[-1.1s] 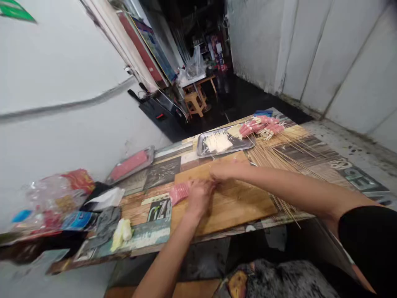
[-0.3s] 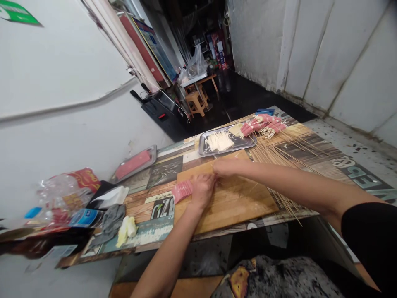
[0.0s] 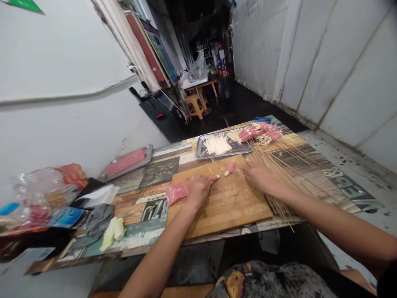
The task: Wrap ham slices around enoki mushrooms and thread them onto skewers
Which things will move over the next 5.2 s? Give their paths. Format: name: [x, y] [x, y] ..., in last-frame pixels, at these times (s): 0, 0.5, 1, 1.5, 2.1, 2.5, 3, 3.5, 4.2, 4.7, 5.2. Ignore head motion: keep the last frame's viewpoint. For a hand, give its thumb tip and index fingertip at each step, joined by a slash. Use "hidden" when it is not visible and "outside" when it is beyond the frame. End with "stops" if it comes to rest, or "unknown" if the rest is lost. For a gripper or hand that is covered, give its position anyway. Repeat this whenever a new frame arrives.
ham and enoki roll: [231, 168] [233, 166] [229, 195] [228, 194] [226, 193] [225, 191] [219, 184] [216, 180] [235, 168] stops
ham and enoki roll: [213, 178] [213, 177] [214, 177] [213, 177] [214, 177] [213, 177] [213, 178] [212, 178] [231, 166] [228, 167] [228, 167]
bamboo skewer: hidden [240, 171] [238, 199] [236, 198] [235, 197] [233, 196] [227, 190] [223, 185] [242, 167] hidden hidden
left hand: [215, 180]/[216, 180] [215, 179]/[217, 179] [215, 179]/[217, 179] [216, 179]/[217, 179] [215, 179]/[217, 179] [215, 179]/[217, 180] [215, 178]/[214, 184] [215, 183]/[214, 187] [237, 175]/[232, 166] [172, 230]/[171, 220] [167, 220]/[170, 211]
right hand: [242, 172]/[244, 173] [251, 175]/[247, 175] [249, 205]/[240, 202] [246, 205]/[238, 201] [244, 206]/[237, 201] [242, 206]/[237, 204] [236, 197]/[230, 196] [232, 194]/[225, 191] [243, 167]/[246, 169] [175, 202]/[175, 199] [175, 200]/[178, 199]

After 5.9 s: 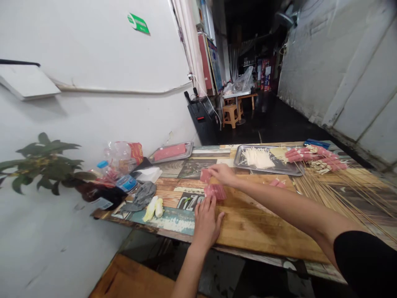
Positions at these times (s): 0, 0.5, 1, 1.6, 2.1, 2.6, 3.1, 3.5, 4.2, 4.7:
ham slice: [206, 175] [234, 206] [236, 209] [237, 212] stops
small bunch of enoki mushrooms: hidden hidden hidden [251, 157] [252, 154] [280, 117] [258, 169] [262, 174] [254, 182] [234, 199]
left hand: [220, 211]/[216, 196] [239, 226]/[243, 213] [243, 232]/[248, 221] [244, 163]/[246, 159] [251, 157]/[252, 160] [255, 151]/[255, 154] [265, 165]/[266, 172] [264, 179]/[259, 186] [254, 184]/[259, 184] [234, 198]/[239, 194]
right hand: [209, 169]/[207, 173] [249, 232]/[242, 225] [261, 163]/[260, 164] [252, 155]/[250, 156] [255, 152]/[253, 154] [289, 105]/[286, 109] [262, 155]/[266, 158] [269, 171]/[265, 169] [250, 185]/[256, 194] [230, 196]/[236, 199]

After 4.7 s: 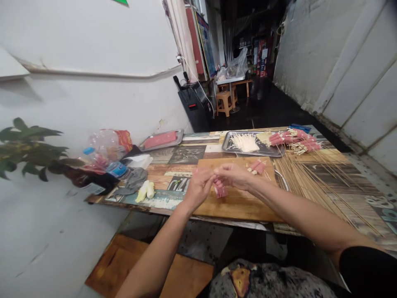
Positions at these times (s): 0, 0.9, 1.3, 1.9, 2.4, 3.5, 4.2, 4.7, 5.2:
small bunch of enoki mushrooms: [216, 176] [221, 189] [221, 190] [220, 190] hidden hidden hidden hidden hidden
left hand: [215, 176]/[221, 173] [218, 191]/[221, 191] [219, 195]/[223, 194] [220, 195]/[224, 192] [221, 192]/[223, 190] [220, 188]/[222, 189] [221, 191]/[224, 190] [220, 190]/[222, 188] [219, 187]/[220, 189]
right hand: [211, 173]/[217, 177] [224, 190]/[223, 194] [223, 194]/[223, 196] [223, 192]/[222, 193] [221, 190]/[224, 192] stops

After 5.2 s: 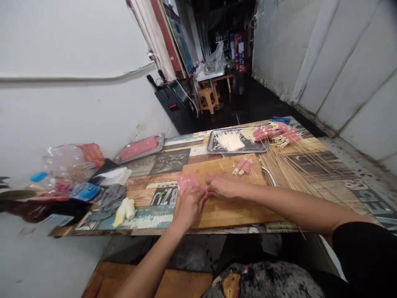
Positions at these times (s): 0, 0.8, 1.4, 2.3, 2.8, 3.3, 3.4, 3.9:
ham and enoki roll: [246, 167] [246, 167] [246, 167] [246, 167] [246, 167] [246, 167] [246, 167] [235, 179]
ham and enoki roll: [241, 165] [241, 165] [241, 165] [241, 165] [241, 165] [241, 165] [241, 165] [228, 177]
ham slice: [205, 190] [204, 189] [204, 190] [204, 187] [203, 186] [210, 184] [214, 182] [216, 181]
left hand: [207, 193]/[208, 195] [205, 194]/[206, 191] [206, 192]/[207, 197] [206, 189]/[207, 190] [205, 190]/[207, 187] [211, 188]/[214, 183] [216, 186]/[218, 182] [218, 183]/[218, 186]
right hand: [208, 194]/[213, 195] [207, 194]/[208, 195] [209, 193]/[212, 193] [206, 187]/[211, 190] [207, 188]/[209, 191] [259, 169]/[259, 172] [267, 170]/[264, 173] [256, 184]/[249, 185]

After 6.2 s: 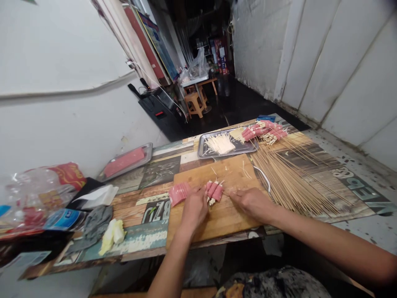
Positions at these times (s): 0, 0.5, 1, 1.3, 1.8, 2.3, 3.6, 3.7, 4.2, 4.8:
bamboo skewer: [228, 195] [245, 205] [245, 204] [247, 205] [243, 204] [243, 204] [243, 203] [243, 202] [239, 201] [235, 198]
bamboo skewer: hidden hidden hidden [310, 183] [243, 211] [241, 210] [240, 209] [239, 209] [237, 206] [232, 204]
left hand: [208, 191]/[211, 191] [216, 197]/[207, 187] stops
right hand: [239, 200]/[234, 199] [281, 174]/[279, 179] unknown

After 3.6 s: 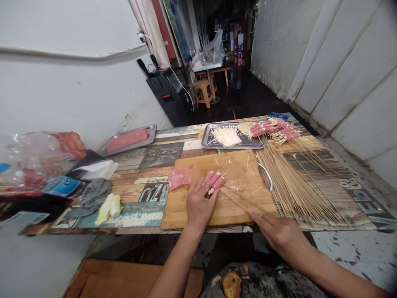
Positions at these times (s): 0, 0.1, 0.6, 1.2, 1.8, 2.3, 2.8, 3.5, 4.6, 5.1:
bamboo skewer: [242, 198] [242, 197] [239, 195] [235, 192] [232, 190] [240, 194] [237, 191] [233, 190] hidden hidden
bamboo skewer: [238, 204] [237, 203] [235, 200] [231, 197] [227, 194] [236, 200] [232, 197] [230, 196] hidden hidden
left hand: [215, 188]/[214, 178] [215, 188]/[214, 178] [215, 188]/[215, 179] [215, 188]/[216, 179] [214, 187]/[217, 177] [215, 187]/[216, 177] [214, 187]/[216, 176] [214, 188]/[210, 175] [202, 192]/[204, 182] [173, 197]/[173, 187]
right hand: [264, 224]/[251, 214] [263, 222]/[250, 212] [258, 218]/[246, 210] [250, 210]/[238, 205] [242, 203]/[231, 200] [266, 218]/[248, 207] [258, 212]/[239, 201] [246, 200]/[245, 203] [209, 179]/[208, 181] unknown

